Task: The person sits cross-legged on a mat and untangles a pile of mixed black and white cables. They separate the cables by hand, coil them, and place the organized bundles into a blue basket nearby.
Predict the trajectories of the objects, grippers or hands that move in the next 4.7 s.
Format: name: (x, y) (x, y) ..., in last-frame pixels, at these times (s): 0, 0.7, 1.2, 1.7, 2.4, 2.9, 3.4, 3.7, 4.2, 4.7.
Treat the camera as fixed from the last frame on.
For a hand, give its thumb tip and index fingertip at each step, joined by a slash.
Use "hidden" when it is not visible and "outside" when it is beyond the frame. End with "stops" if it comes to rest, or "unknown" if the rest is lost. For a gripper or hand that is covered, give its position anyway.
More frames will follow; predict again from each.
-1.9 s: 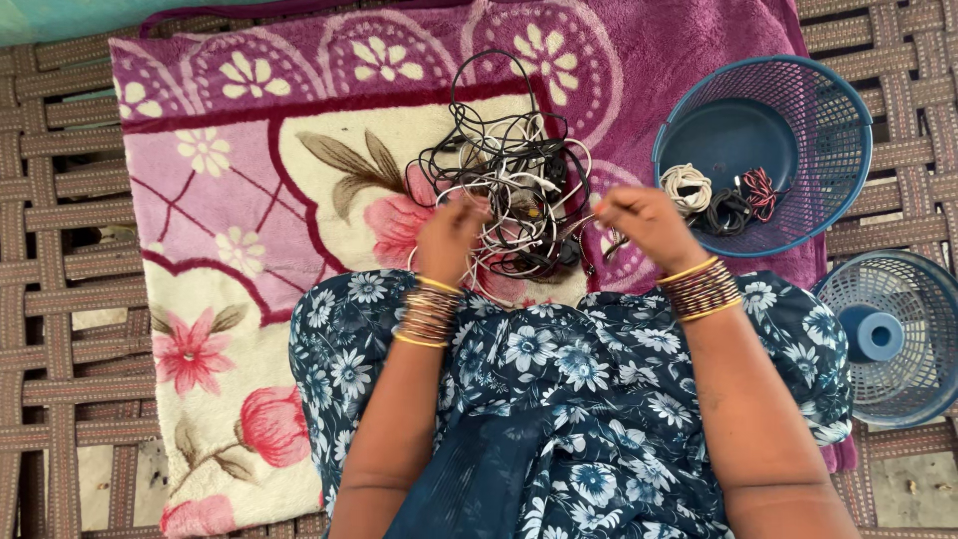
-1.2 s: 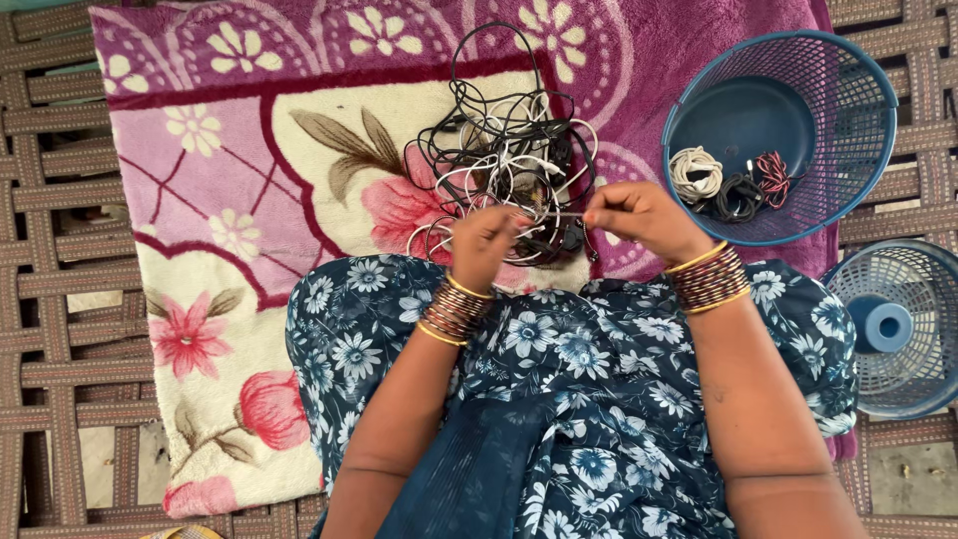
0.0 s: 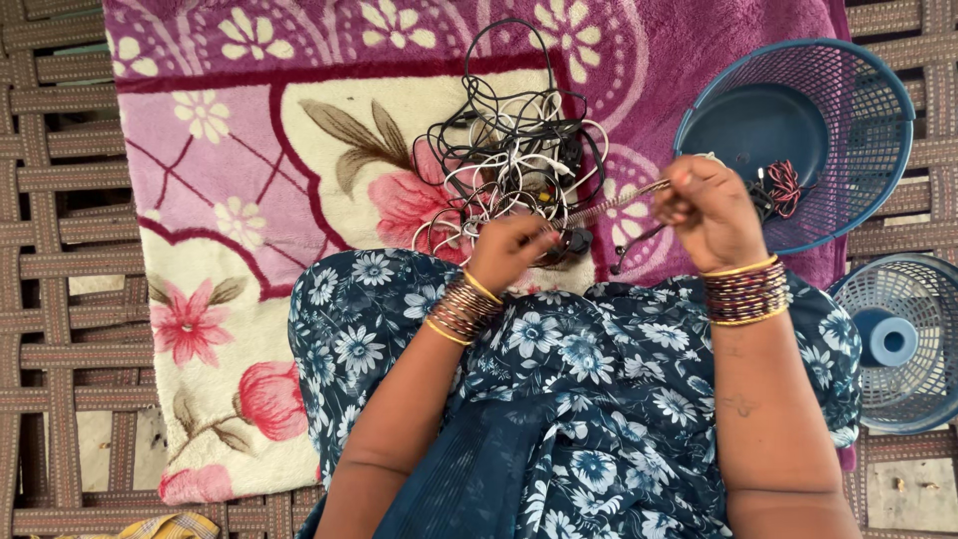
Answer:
black-and-white braided cable: (599, 210) (504, 193) (558, 213) (573, 227) (569, 216) (568, 225) stops
left hand: (553, 237)/(552, 231) (367, 176)/(389, 188) (458, 189)/(416, 166) (558, 236)/(560, 222) (550, 225)/(550, 218) (557, 234)/(556, 222) (553, 231)/(553, 220) (554, 230)/(554, 218) (557, 233)/(558, 221) (562, 238)/(562, 226)
right hand: (686, 175)/(675, 189) (638, 201)/(632, 221) (634, 195)/(617, 196) (600, 223)/(582, 219) (601, 215)/(597, 206) (578, 225)/(576, 214) (586, 226)/(587, 215) (586, 231)/(587, 222) (599, 217)/(591, 214) (586, 220)/(584, 219)

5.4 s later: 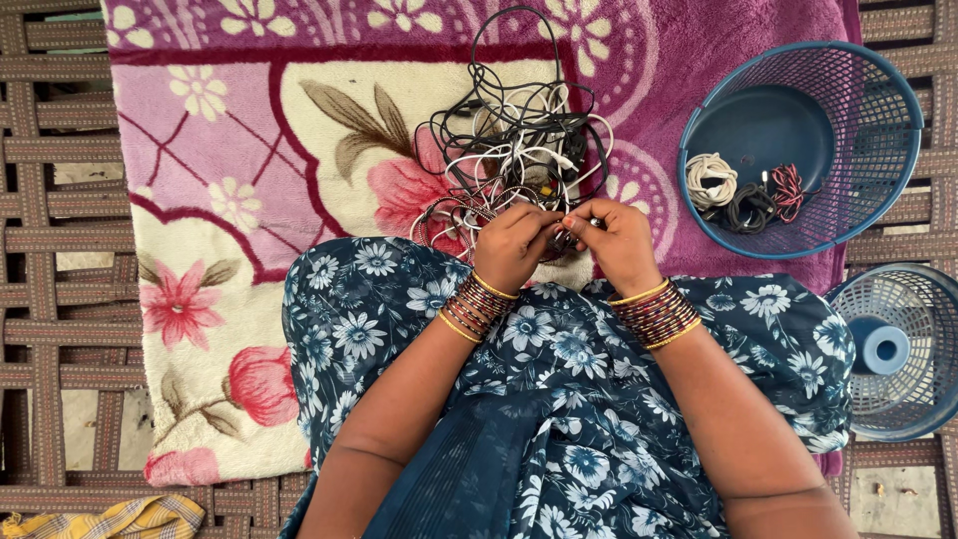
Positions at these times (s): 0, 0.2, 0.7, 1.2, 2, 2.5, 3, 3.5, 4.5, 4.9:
right hand: (568, 223)/(568, 223) (575, 223)/(573, 215) (580, 228)/(575, 219) (585, 220)/(584, 219) (579, 224)/(579, 212) (573, 233)/(574, 223) (580, 233)/(578, 222) (579, 226)/(578, 218) (577, 240)/(574, 234) (582, 233)/(582, 228)

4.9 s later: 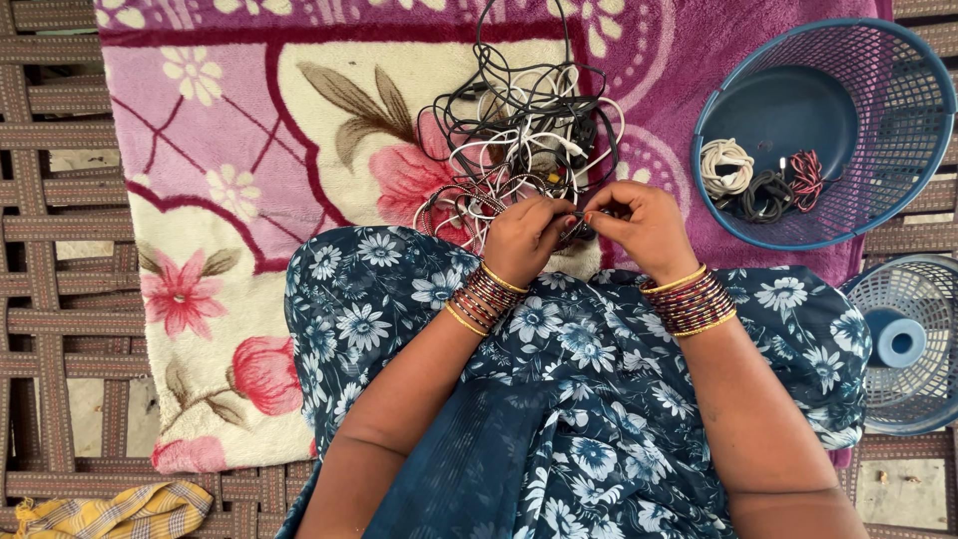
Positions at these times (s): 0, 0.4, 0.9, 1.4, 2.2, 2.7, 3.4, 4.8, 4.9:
black-and-white braided cable: (579, 214) (579, 212) (578, 210) (577, 207) (584, 194) (577, 194) (587, 179) (584, 178) (572, 204)
left hand: (568, 219)/(568, 206) (567, 219)/(567, 208) (564, 218)/(566, 205) (563, 213)/(562, 201) (576, 227)/(576, 200) (565, 211)/(571, 201) (558, 207)/(552, 190) (472, 183)/(491, 176) (491, 206)/(512, 187)
right hand: (590, 219)/(590, 214) (585, 218)/(586, 204) (585, 212)/(589, 203) (590, 211)/(593, 201) (611, 180)/(615, 180) (593, 192)/(595, 165) (651, 146)/(648, 158) (718, 143)/(709, 148) (664, 162)/(658, 164)

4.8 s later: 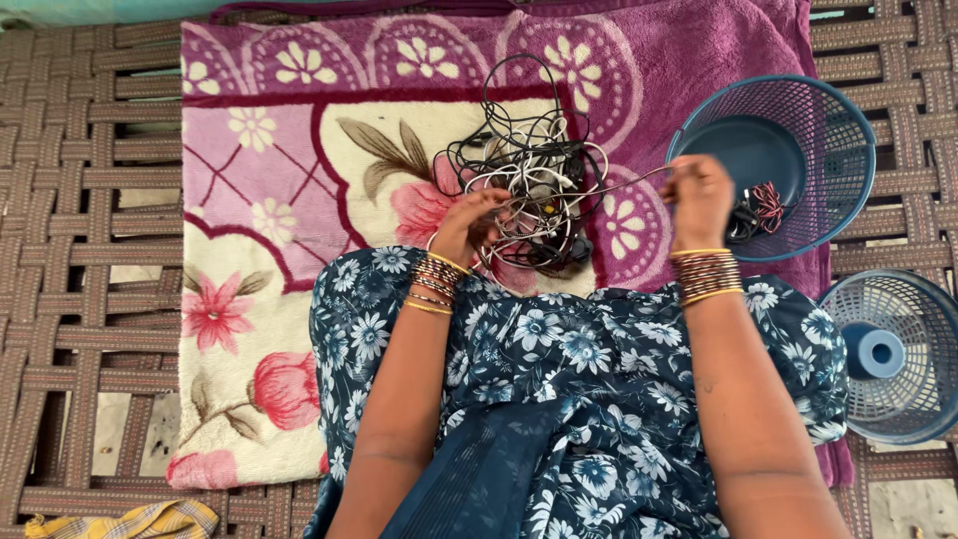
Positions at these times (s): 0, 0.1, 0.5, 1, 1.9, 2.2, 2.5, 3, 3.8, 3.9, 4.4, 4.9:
black-and-white braided cable: (576, 196) (568, 216) (548, 230) (558, 215) (547, 230) (562, 227) (567, 233) (571, 235) (566, 222) stops
left hand: (486, 202)/(501, 199) (501, 216)/(518, 203) (536, 236)/(548, 223) (532, 224)/(542, 209) (497, 197)/(503, 195) (543, 227)/(552, 223) (548, 231)/(563, 232) (554, 239)/(563, 253) (552, 236)/(564, 218) (547, 231)/(561, 218) (545, 226)/(558, 222) (550, 230)/(561, 230)
right hand: (681, 164)/(674, 169) (640, 181)/(635, 183) (554, 248)/(548, 220) (589, 212)/(585, 206) (599, 228)/(597, 218) (576, 218)/(570, 199) (575, 234)/(575, 224) (584, 228)/(585, 220) (577, 247)/(569, 192) (573, 239)/(569, 186) (576, 237)/(575, 219) (571, 225)/(563, 215)

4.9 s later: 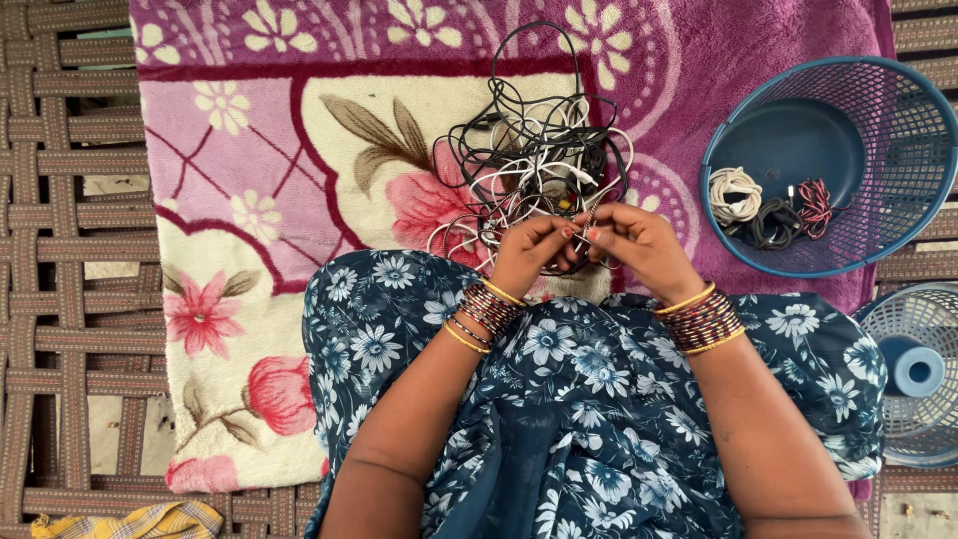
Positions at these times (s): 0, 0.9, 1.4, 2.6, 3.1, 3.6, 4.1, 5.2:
black-and-white braided cable: (581, 234) (591, 244) (587, 231) (574, 204) (573, 232) (577, 232) (575, 235) (553, 211)
left hand: (566, 233)/(578, 232) (594, 264)/(585, 258) (565, 232)/(572, 234) (511, 209)/(516, 211) (565, 242)/(563, 225) (567, 238)/(562, 227) (568, 239)/(566, 234) (496, 195)/(507, 200)
right hand: (592, 237)/(583, 222) (601, 219)/(600, 223) (613, 215)/(609, 216) (655, 187)/(641, 171) (584, 238)/(574, 233) (593, 234)/(590, 230) (581, 248)/(581, 235) (601, 222)/(600, 225)

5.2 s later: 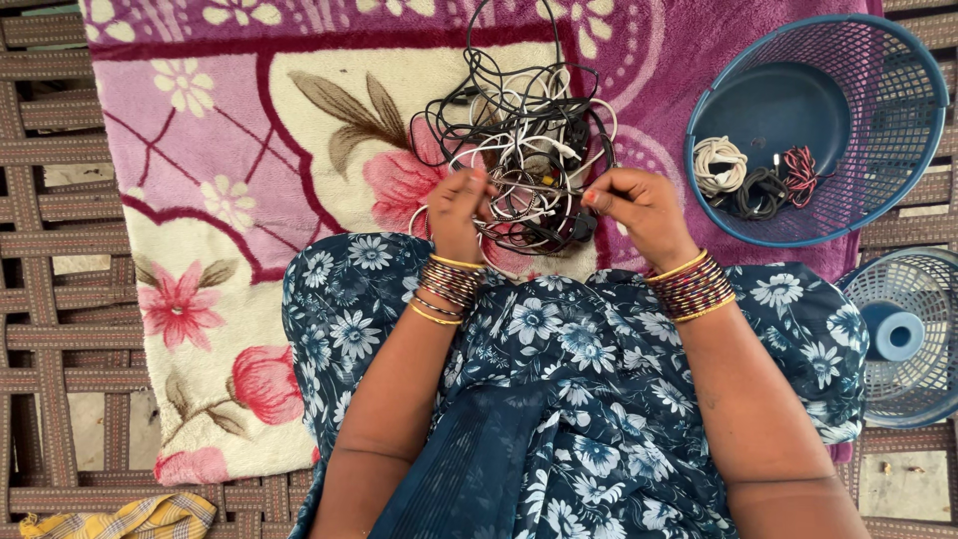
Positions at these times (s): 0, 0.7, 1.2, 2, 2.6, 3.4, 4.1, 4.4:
black-and-white braided cable: (539, 189) (506, 168) (507, 163) (571, 162) (540, 218) (546, 216) (579, 224) (564, 227)
left hand: (478, 173)/(490, 178) (373, 147)/(394, 161) (346, 154)/(372, 165) (420, 157)/(435, 163) (506, 189)/(521, 197) (513, 190)/(522, 201) (557, 218)/(555, 209) (554, 215)/(548, 213)
right hand: (589, 199)/(587, 201) (620, 187)/(613, 188) (656, 175)/(656, 173) (735, 138)/(740, 135) (560, 228)/(556, 212) (574, 215)/(570, 230) (588, 204)/(574, 227) (575, 230)/(573, 230)

